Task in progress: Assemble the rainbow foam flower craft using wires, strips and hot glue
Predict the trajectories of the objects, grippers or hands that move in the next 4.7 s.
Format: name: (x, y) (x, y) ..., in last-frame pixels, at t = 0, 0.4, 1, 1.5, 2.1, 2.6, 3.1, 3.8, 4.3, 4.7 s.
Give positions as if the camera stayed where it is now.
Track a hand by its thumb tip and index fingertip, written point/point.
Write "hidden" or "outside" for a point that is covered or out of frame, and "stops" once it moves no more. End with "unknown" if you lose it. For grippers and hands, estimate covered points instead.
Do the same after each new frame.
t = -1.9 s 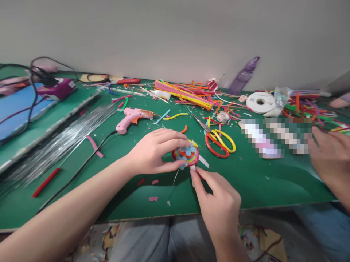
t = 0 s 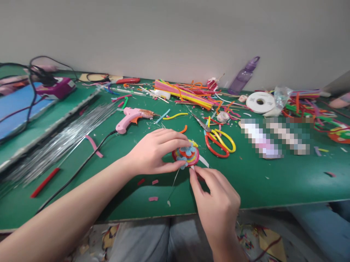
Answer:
rainbow foam craft with blue flowers: (187, 155) (187, 155) (187, 155) (186, 154) (186, 154) (185, 150) (182, 149) (178, 147) stops
left hand: (185, 163)/(193, 148) (185, 163)/(192, 148) (185, 163)/(193, 148) (185, 163)/(193, 148) (185, 163)/(193, 147) (183, 158)/(190, 143) (181, 155)/(189, 142) (176, 146)/(183, 137) (178, 148)/(184, 138) (180, 149)/(183, 137)
right hand: (194, 172)/(192, 170) (193, 176)/(196, 171) (193, 173)/(192, 173) (194, 172)/(192, 172) (194, 171)/(192, 171) (192, 167)/(190, 167) (190, 166)/(189, 165) (184, 163)/(185, 162) (187, 164)/(187, 162) (189, 162)/(186, 162)

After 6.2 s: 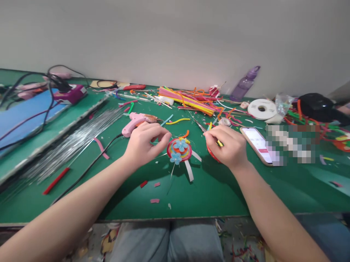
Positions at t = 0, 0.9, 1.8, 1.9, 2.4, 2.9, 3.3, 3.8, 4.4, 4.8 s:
left hand: (168, 134)/(168, 139) (165, 144)/(164, 142) (164, 148)/(162, 146) (163, 147)/(162, 145) (163, 145)/(162, 146) (164, 144)/(162, 146) (162, 149)/(160, 151) (162, 155)/(160, 156) (161, 156)/(159, 159) (164, 144)/(155, 151)
right hand: (209, 134)/(207, 139) (201, 166)/(203, 163) (204, 165)/(205, 163) (203, 164)/(204, 162) (202, 165)/(203, 163) (202, 159)/(204, 161) (203, 152)/(205, 155) (202, 149)/(204, 152) (198, 145)/(198, 147) (214, 135)/(209, 136)

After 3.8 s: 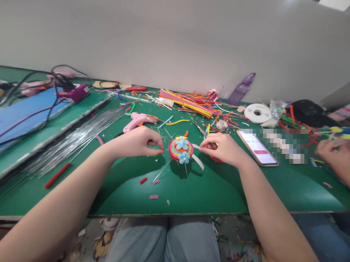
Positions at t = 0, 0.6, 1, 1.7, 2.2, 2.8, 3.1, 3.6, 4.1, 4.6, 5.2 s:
left hand: (162, 153)/(160, 154) (161, 154)/(160, 156) (165, 142)/(155, 149) (172, 159)/(172, 137) (174, 158)/(174, 141) (173, 158)/(174, 142) (173, 158)/(174, 142) (172, 157)/(175, 142) (171, 156)/(172, 141) (172, 156)/(173, 142) (167, 137)/(164, 137)
right hand: (201, 149)/(202, 151) (197, 145)/(197, 147) (212, 135)/(207, 136) (195, 156)/(192, 144) (193, 157)/(189, 146) (193, 157)/(188, 146) (194, 157)/(190, 144) (192, 157)/(187, 145) (192, 157)/(189, 144) (191, 158)/(188, 145) (203, 140)/(196, 135)

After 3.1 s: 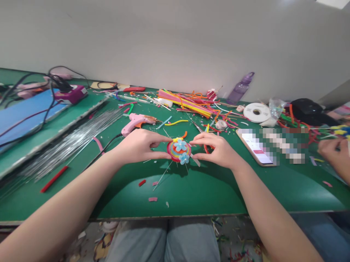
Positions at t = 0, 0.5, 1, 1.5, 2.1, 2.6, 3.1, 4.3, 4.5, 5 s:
left hand: (172, 159)/(173, 143) (171, 159)/(173, 143) (169, 157)/(171, 142) (170, 157)/(172, 143) (165, 138)/(163, 138) (136, 119)/(126, 138) (157, 132)/(145, 145) (156, 136)/(144, 145) (155, 134)/(142, 144) (148, 128)/(142, 136)
right hand: (193, 158)/(189, 145) (191, 158)/(186, 146) (191, 158)/(188, 145) (190, 159)/(187, 146) (202, 141)/(194, 136) (237, 124)/(231, 138) (240, 123)/(230, 136) (205, 129)/(210, 136) (205, 129)/(208, 135) (219, 125)/(217, 124)

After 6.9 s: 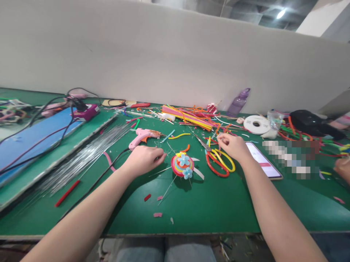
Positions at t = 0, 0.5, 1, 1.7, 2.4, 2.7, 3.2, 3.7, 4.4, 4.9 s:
long white strip: (222, 121) (222, 121) (222, 121) (222, 121) (224, 123) (227, 117) (214, 112) (177, 124) (181, 155) (191, 165)
left hand: (164, 155)/(155, 162) (161, 154)/(153, 160) (163, 155)/(155, 160) (163, 152)/(154, 158) (164, 152)/(155, 159) (163, 152)/(155, 159) (164, 152)/(155, 159) (163, 143)/(159, 134) (152, 160)/(159, 158) (152, 163)/(158, 167)
right hand: (220, 141)/(218, 142) (213, 144)/(216, 148) (237, 142)/(235, 144) (234, 127)/(230, 125) (232, 122)/(234, 120) (235, 122)/(235, 124) (226, 110)/(225, 110) (197, 121)/(197, 124) (213, 157)/(204, 156) (222, 162)/(220, 168)

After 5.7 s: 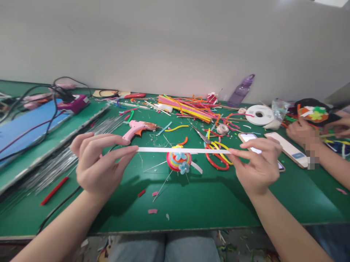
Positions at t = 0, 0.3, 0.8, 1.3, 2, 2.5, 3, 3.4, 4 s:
long white strip: (183, 151) (178, 146) (183, 149) (185, 150) (203, 120) (205, 126) (211, 122) (212, 130) (205, 131)
pink hot glue gun: (137, 127) (137, 127) (137, 127) (137, 127) (137, 127) (137, 127) (137, 127) (137, 128) (131, 119)
left hand: (134, 147)/(134, 151) (131, 144)/(132, 145) (140, 151)/(142, 153) (140, 147)/(140, 151) (151, 120)/(152, 123) (174, 111)/(173, 114) (161, 101)/(153, 105) (141, 139)/(121, 140) (135, 130)/(118, 135)
right hand: (227, 151)/(230, 153) (222, 149)/(222, 149) (226, 148)/(223, 146) (223, 149)/(226, 155) (251, 120)/(251, 124) (233, 129)/(230, 131) (242, 125)/(243, 127) (244, 126)/(246, 126) (234, 126)/(236, 129)

